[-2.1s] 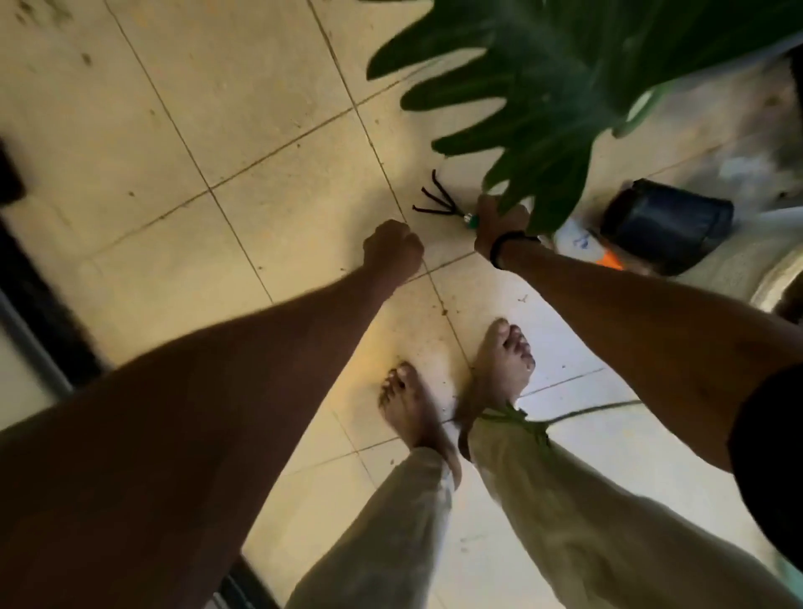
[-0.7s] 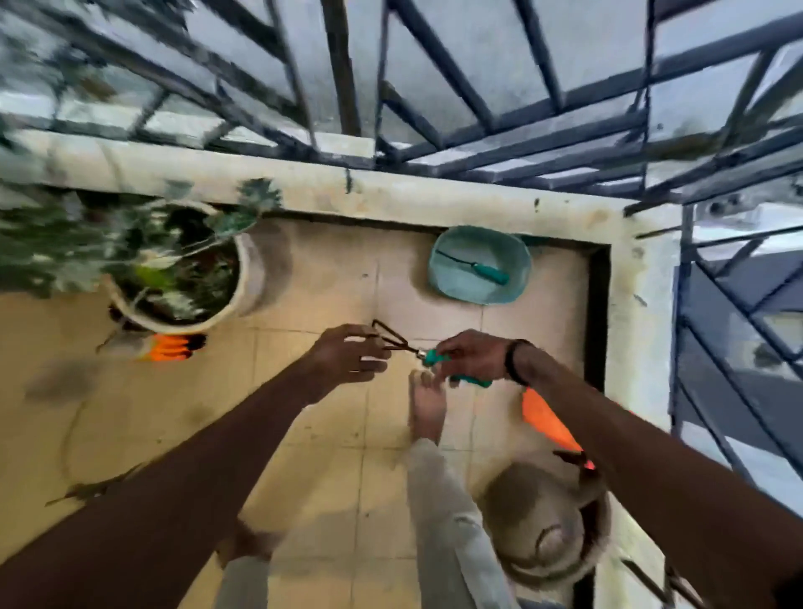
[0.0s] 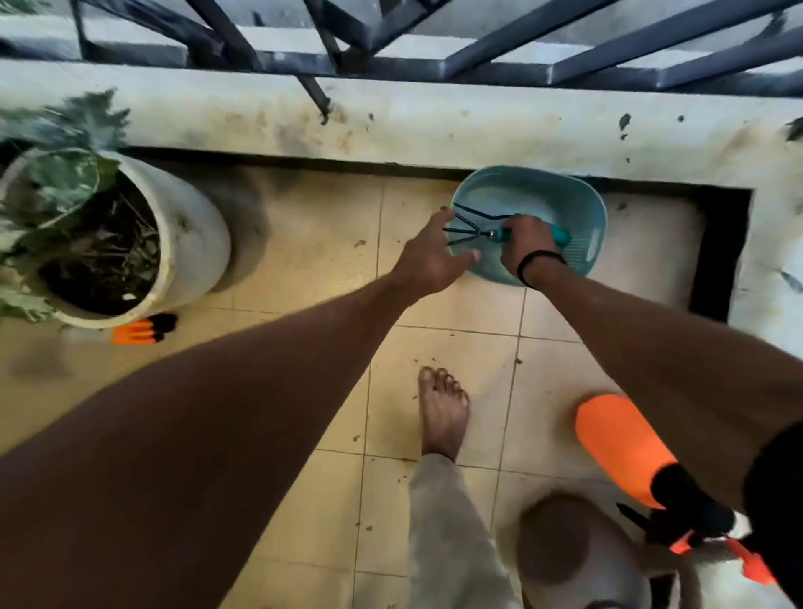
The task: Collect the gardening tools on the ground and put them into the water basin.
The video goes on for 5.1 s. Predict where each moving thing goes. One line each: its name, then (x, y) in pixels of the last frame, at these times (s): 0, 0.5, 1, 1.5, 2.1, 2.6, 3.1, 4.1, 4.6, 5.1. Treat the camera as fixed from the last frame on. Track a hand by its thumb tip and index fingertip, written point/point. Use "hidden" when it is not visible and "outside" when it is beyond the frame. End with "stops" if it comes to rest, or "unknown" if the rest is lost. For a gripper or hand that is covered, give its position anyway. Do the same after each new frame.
left hand: (479, 254)/(456, 216) (194, 462)/(206, 432) unknown
right hand: (509, 250)/(505, 235) (398, 445)/(411, 416) unknown

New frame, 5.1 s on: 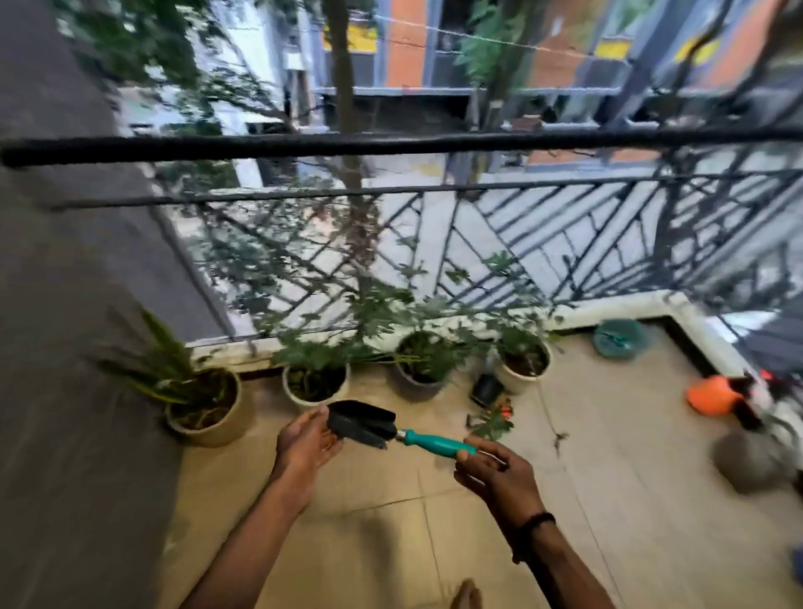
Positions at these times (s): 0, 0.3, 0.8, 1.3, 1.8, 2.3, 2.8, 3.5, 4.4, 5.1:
black trowel with teal handle: (401, 434) (562, 430) (679, 390) (728, 339) (708, 304) (654, 311) (620, 335) stops
left hand: (328, 413)/(331, 413) (513, 397)/(516, 399) (648, 356)/(646, 362) (713, 302)/(712, 306) (734, 282)/(731, 281) (677, 287)/(673, 285) (629, 321)/(631, 318) (678, 269)/(678, 273) (626, 365)/(627, 367) (528, 420)/(528, 424)
right hand: (462, 458)/(466, 448) (657, 457)/(650, 452) (772, 387)/(772, 390) (794, 321)/(787, 328) (739, 288)/(738, 291) (673, 296)/(679, 294) (637, 318)/(632, 321) (700, 281)/(700, 283) (628, 343)/(632, 345) (528, 412)/(531, 413)

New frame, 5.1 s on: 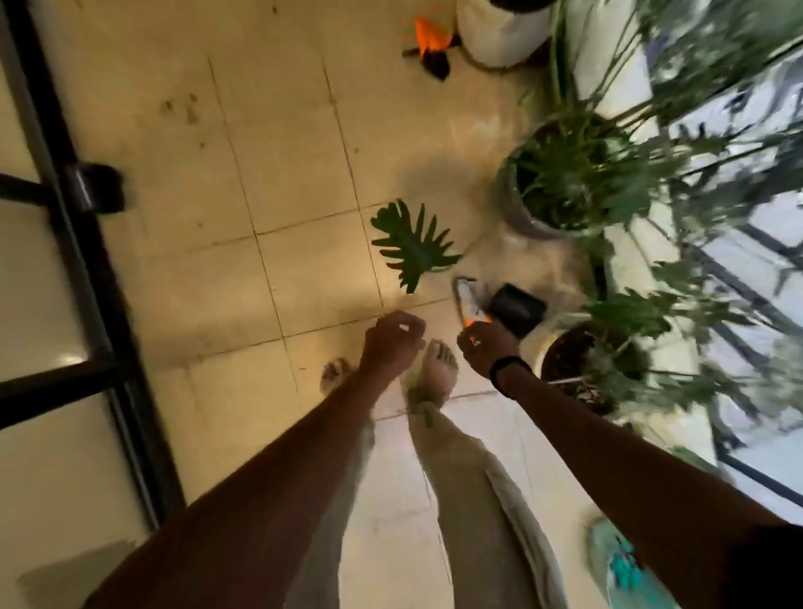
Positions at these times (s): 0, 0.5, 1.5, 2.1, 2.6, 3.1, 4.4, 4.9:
orange gardening glove with black fingertips: (470, 309) (468, 316) (470, 481) outside outside (625, 571) hidden hidden
left hand: (430, 325)/(426, 329) (372, 327)/(373, 325) (476, 519)/(474, 497) outside outside outside/(629, 608) outside outside
right hand: (463, 345)/(462, 352) (446, 324)/(460, 328) (492, 525)/(499, 504) outside outside (611, 595)/(609, 584) outside (210, 356)/(224, 356)

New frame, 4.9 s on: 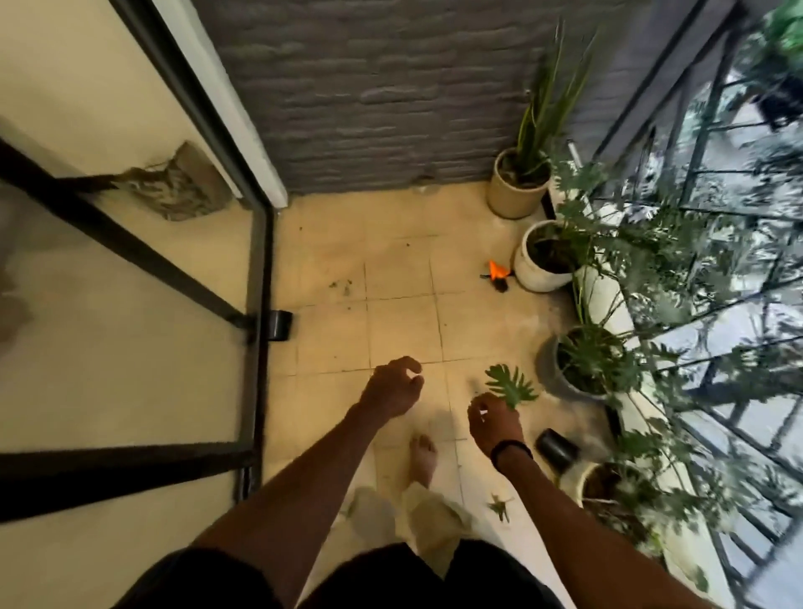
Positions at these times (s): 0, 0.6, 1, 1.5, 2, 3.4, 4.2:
orange gardening glove with black fingertips: (498, 274) (498, 274) (498, 274) (497, 273) (472, 198) outside outside
left hand: (423, 380)/(422, 380) (433, 210)/(434, 213) (468, 218)/(466, 221) (444, 243)/(443, 246) (451, 157)/(447, 174) outside outside
right hand: (472, 411)/(471, 414) (478, 242)/(483, 245) (480, 247)/(483, 248) (482, 266)/(488, 265) (481, 176)/(484, 182) outside outside

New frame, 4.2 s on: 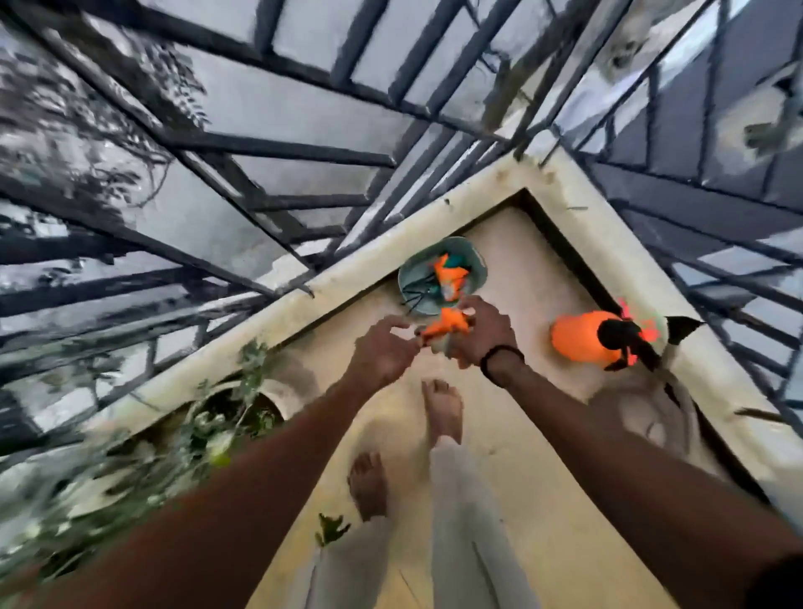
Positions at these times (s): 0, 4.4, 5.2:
orange gardening glove with black fingertips: (447, 329) (433, 291) (433, 291)
small black plastic pot: hidden (245, 602) (249, 520)
small black plastic pot: (233, 475) (233, 475) (235, 505)
left hand: (418, 346)/(406, 333) outside outside

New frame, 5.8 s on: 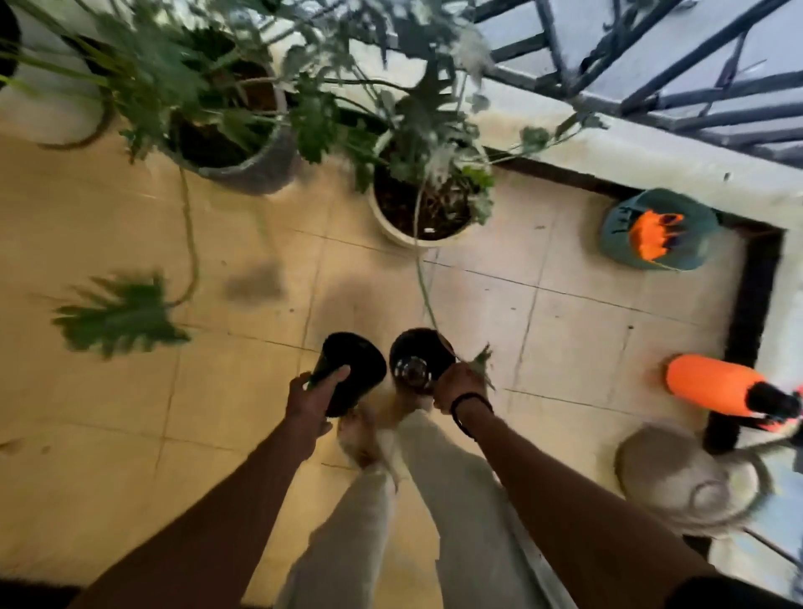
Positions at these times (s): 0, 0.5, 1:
small black plastic pot: (348, 370) (487, 305) (508, 211)
small black plastic pot: (422, 359) (626, 260) (598, 213)
left hand: (347, 368)/(319, 376) (486, 358)/(497, 347) (506, 226)/(490, 224)
right hand: (435, 385)/(445, 383) (586, 291)/(583, 295) (566, 239)/(567, 237)

